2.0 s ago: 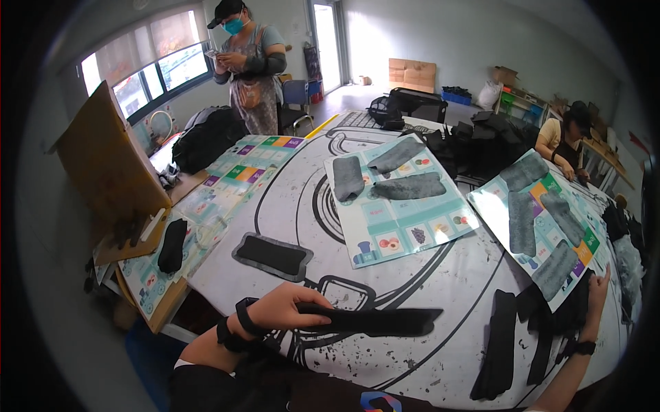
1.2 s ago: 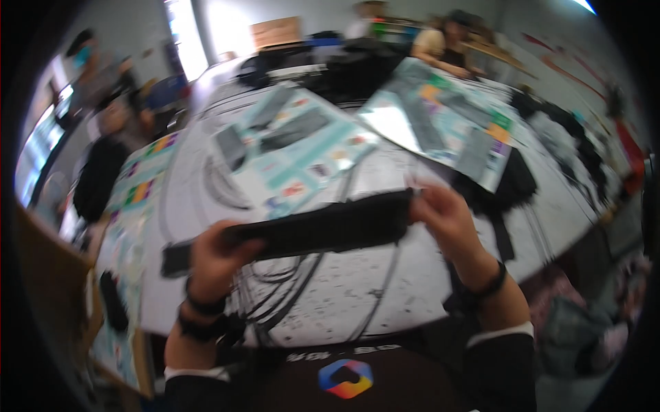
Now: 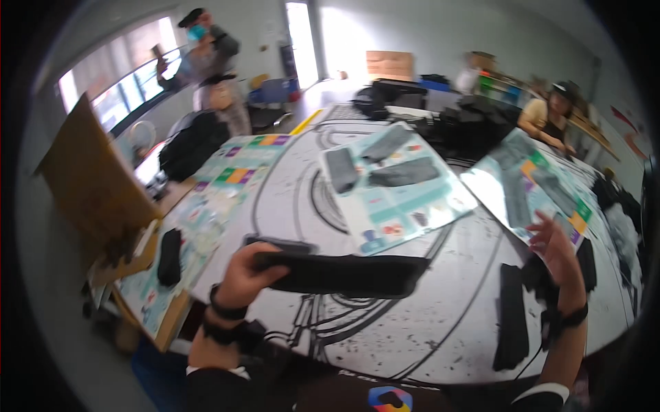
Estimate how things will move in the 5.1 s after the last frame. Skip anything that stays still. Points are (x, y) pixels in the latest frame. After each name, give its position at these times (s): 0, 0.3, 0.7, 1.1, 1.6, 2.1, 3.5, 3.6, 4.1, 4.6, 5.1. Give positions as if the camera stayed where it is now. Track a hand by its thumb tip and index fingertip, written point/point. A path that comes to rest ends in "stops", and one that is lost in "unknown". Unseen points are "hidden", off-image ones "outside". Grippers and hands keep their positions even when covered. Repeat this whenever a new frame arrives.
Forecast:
black pad with grey border: (340, 276) (315, 296) (254, 266) (245, 269) (260, 309) (278, 322) (248, 263) (258, 250) (266, 255) (265, 258) (281, 257)
left hand: (277, 275)/(272, 260) (266, 287)/(263, 273) (222, 251)/(228, 248) (212, 280)/(211, 279) (217, 309)/(226, 309) (282, 344)/(265, 311) (207, 270)/(212, 252) (221, 243)/(225, 242) (238, 252)/(232, 240) (239, 258)/(233, 244) (210, 250)/(217, 236)
right hand: (555, 245)/(539, 214) (378, 313)/(376, 283) (313, 258)/(313, 255) (317, 274)/(304, 276) (313, 326)/(305, 323) (324, 344)/(320, 339) (296, 253)/(298, 245) (300, 243)/(305, 237) (301, 254)/(315, 237) (300, 261)/(305, 247) (392, 201)/(398, 174)

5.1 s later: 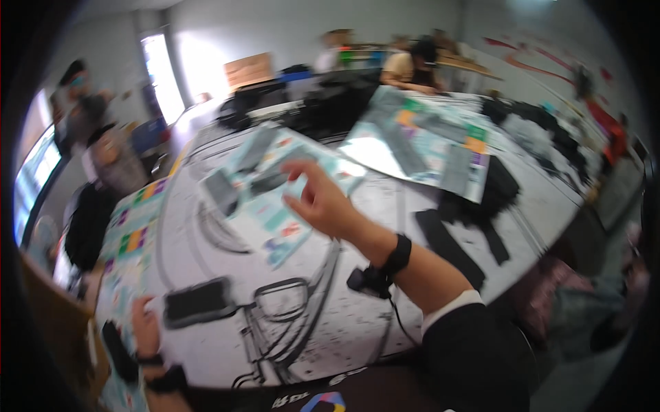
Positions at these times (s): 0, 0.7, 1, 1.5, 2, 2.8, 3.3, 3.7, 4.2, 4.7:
left hand: (150, 316)/(150, 299) (254, 265)/(246, 243) (284, 257)/(281, 245) (291, 265)/(288, 252) (291, 257)/(287, 245) (279, 264)/(273, 257) (278, 268)/(275, 257) (293, 266)/(290, 252) (290, 268)/(284, 255) (284, 263)/(283, 259)
right hand: (287, 201)/(283, 172) (498, 170)/(505, 155) (505, 172)/(512, 157) (507, 172)/(514, 157) (527, 175)/(530, 156) (500, 160)/(503, 141) (500, 151)/(494, 128) (527, 328)/(517, 325) (512, 318)/(516, 322) (445, 242)/(442, 230)

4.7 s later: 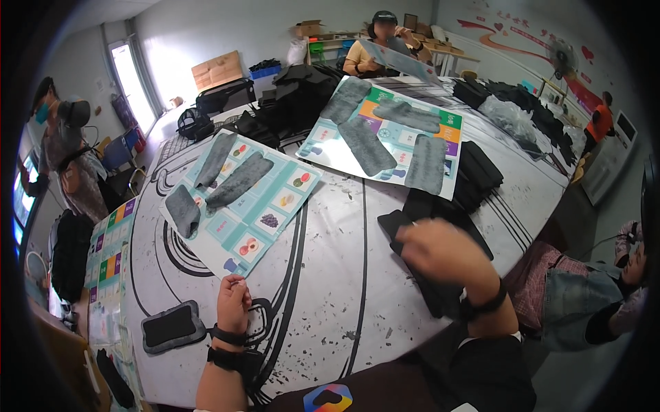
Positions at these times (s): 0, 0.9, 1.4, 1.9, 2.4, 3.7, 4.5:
picture poster with grey fabric pieces: (387, 134) (389, 138) (399, 145) (424, 120) (428, 102) (445, 118) (445, 118)
laminated picture poster: (400, 62) (400, 62) (330, 53) (230, 95) (74, 206) (107, 267) (107, 267)
grey fabric piece: (183, 210) (183, 210) (183, 210) (183, 210) (183, 210) (183, 210) (165, 195)
left hand: (242, 283)/(241, 278) (270, 119)/(269, 140) (314, 87)/(303, 81) (139, 177)/(138, 160) (73, 299)/(68, 292) (126, 249)/(126, 240) (152, 199)/(152, 199)
right hand: (409, 252)/(406, 237) (450, 149)/(461, 149) (453, 151)/(452, 151) (492, 147)/(492, 136) (471, 117)/(469, 110) (399, 335)/(391, 320) (352, 296)/(343, 296)

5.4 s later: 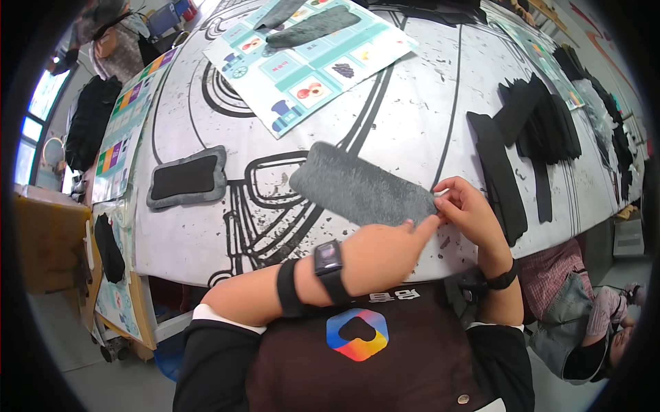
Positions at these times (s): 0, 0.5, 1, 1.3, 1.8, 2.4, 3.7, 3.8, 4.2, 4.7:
grey fabric piece: (361, 188) (373, 197) (364, 226) (358, 228) stops
black foam strip: hidden hidden (491, 162) (491, 162) (523, 169) (316, 235) (343, 216) stops
left hand: (407, 250)/(426, 220) (298, 218)/(308, 202) (284, 266)/(295, 255) (282, 269)/(293, 259) (278, 271)/(271, 260) (284, 258)/(295, 249) (296, 249)/(288, 252) stops
right hand: (438, 201)/(435, 193) (447, 200)/(447, 195) (446, 201)/(441, 196) (504, 205)/(515, 184) (547, 203)/(548, 189) (391, 260)/(396, 227) (430, 256)/(437, 256) stops

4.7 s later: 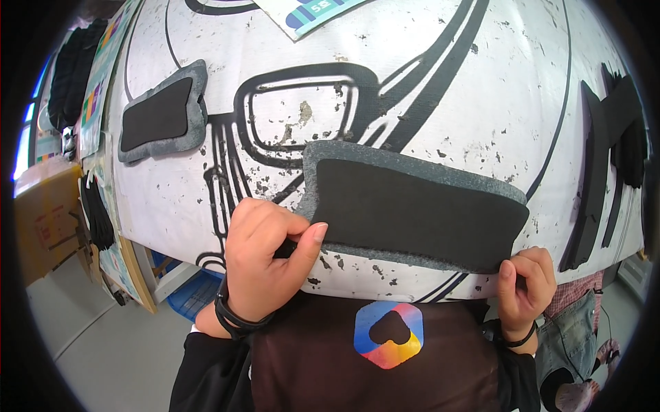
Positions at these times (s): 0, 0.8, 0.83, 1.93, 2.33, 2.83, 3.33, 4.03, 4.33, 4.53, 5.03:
grey fabric piece: (415, 206) (415, 206) (415, 206) (415, 206) (415, 206) (415, 206) (415, 206) (415, 206) (415, 206) (415, 206) (382, 291)
black foam strip: (416, 214) (423, 218) (424, 218) (423, 212) (416, 211) (415, 208) (412, 209) (394, 248) (394, 248) (394, 248) (384, 318)
left hand: (317, 226)/(303, 237) (305, 229)/(290, 238) (305, 228)/(290, 238) (311, 221)/(296, 232) (312, 223)/(298, 233) (321, 219)/(307, 232) (322, 219)/(296, 209) (275, 256)/(278, 237) (379, 299)/(375, 243) (385, 282)/(376, 203) (295, 298)/(318, 295)
right hand: (502, 264)/(508, 264) (496, 260)/(502, 263) (496, 260)/(503, 263) (491, 252)/(501, 254) (492, 252)/(500, 256) (497, 251)/(505, 256) (495, 250)/(519, 251) (410, 247)/(408, 186) (406, 260)/(402, 198) (417, 263)/(421, 198) (477, 304)/(467, 302)

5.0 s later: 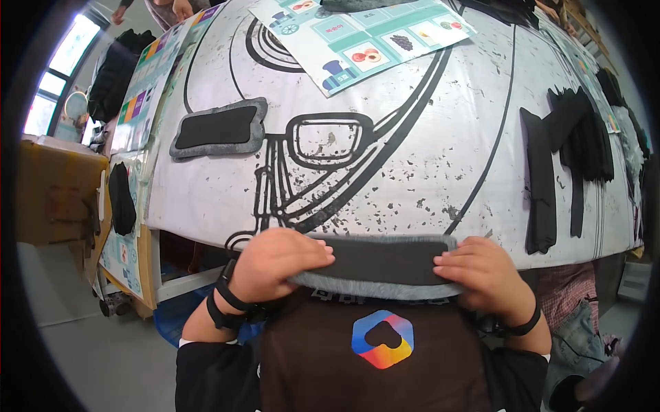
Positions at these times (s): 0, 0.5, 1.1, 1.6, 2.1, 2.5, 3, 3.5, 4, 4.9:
grey fabric piece: (376, 267) (306, 151) (197, 109) (214, 131) (213, 134) (211, 134) (209, 122) stops
black foam strip: (378, 262) (284, 149) (187, 107) (207, 129) (209, 132) (208, 131) (209, 121) stops
left hand: (309, 270)/(329, 259) (223, 179)/(223, 161) (159, 128)/(146, 116) (181, 140)/(176, 133) (187, 141)/(179, 133) (187, 142)/(182, 133) (173, 123)/(175, 115) (244, 95)/(239, 108) (240, 95)/(237, 98) (331, 20)/(322, 22)
right hand: (454, 277)/(444, 269) (405, 139)/(396, 123) (233, 98)/(247, 80) (258, 118)/(272, 100) (260, 127)/(266, 122) (258, 128)/(255, 126) (245, 143)/(244, 126) (251, 184)/(256, 179) (242, 182)/(247, 176) (457, 134)/(451, 127)

